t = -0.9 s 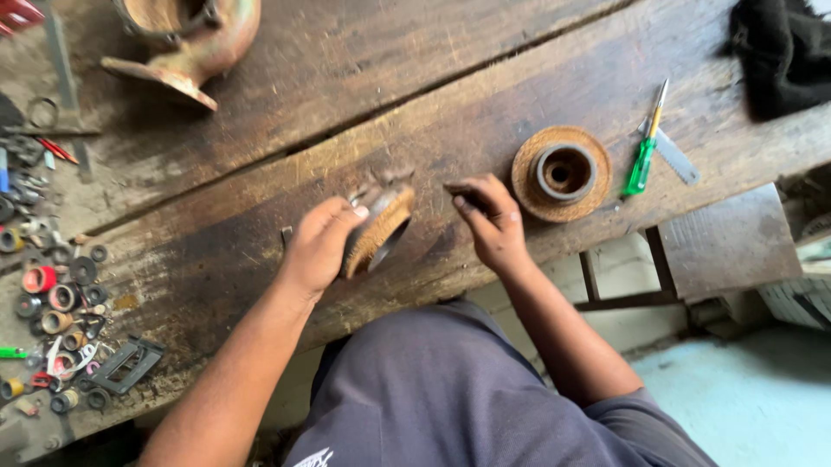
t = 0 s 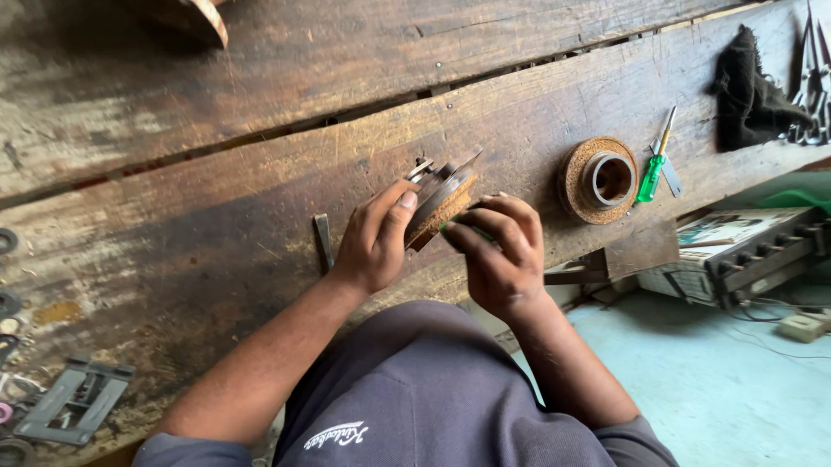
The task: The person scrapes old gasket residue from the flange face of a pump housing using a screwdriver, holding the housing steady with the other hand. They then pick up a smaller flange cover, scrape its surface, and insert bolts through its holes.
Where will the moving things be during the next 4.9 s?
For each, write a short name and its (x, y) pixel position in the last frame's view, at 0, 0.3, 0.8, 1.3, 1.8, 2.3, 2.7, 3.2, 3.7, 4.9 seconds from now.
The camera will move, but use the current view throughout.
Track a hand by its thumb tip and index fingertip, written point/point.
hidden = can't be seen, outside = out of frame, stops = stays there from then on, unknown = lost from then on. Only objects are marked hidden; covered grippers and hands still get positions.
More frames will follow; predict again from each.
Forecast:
small dark piece of sandpaper: (462, 230) (473, 196) (479, 194) (464, 204) (450, 208) (449, 195) (468, 183) (485, 182) (475, 181) (481, 186)
left hand: (408, 194)/(418, 196) (426, 206)/(433, 210) (432, 209)/(434, 215) (427, 203)/(428, 203) (424, 196)/(425, 193) (422, 186)/(426, 181) (421, 196)/(422, 202) (431, 204)/(424, 213) (427, 199)/(419, 210) (431, 189)/(425, 190)
right hand: (455, 237)/(447, 228) (479, 209)/(458, 197) (481, 209)/(473, 206) (458, 222)/(447, 209) (458, 221)/(439, 217) (455, 217)/(438, 214) (464, 201)/(450, 192) (474, 202)/(464, 194) (467, 205)/(455, 197) (475, 196)/(469, 182)

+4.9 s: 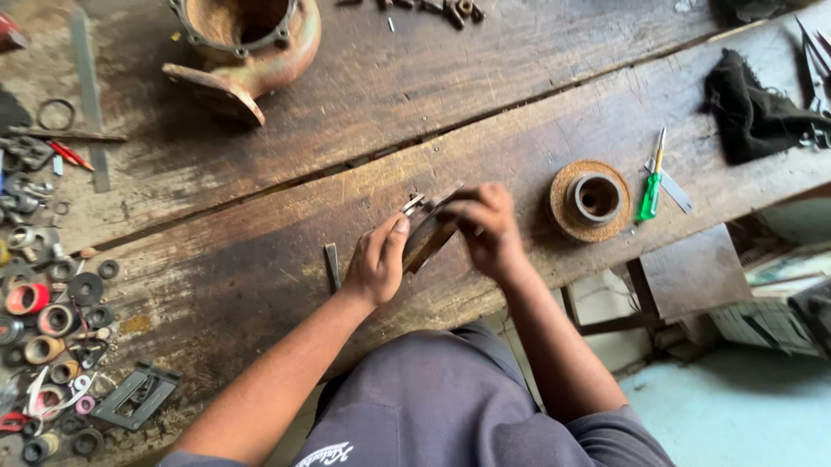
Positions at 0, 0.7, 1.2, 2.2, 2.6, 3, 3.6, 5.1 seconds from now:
rusty metal flange cover: (426, 231) (443, 236) (438, 237) (437, 240) (437, 242) (439, 240) (435, 240) (429, 240)
small dark piece of sandpaper: (451, 208) (465, 216) (463, 209) (469, 211) (463, 234) (471, 221) (456, 231) (461, 217)
left hand: (409, 214)/(414, 220) (428, 221)/(427, 217) (425, 223)/(423, 228) (420, 248)/(420, 247) (422, 247)/(421, 247) (423, 245)/(423, 242) (420, 246)/(420, 245) (408, 236)/(412, 239)
right hand: (448, 217)/(438, 204) (470, 225)/(461, 217) (459, 221)/(444, 210) (468, 220)/(453, 214) (470, 236)/(452, 229) (467, 240)/(448, 230) (463, 231)/(453, 221) (460, 234)/(453, 225)

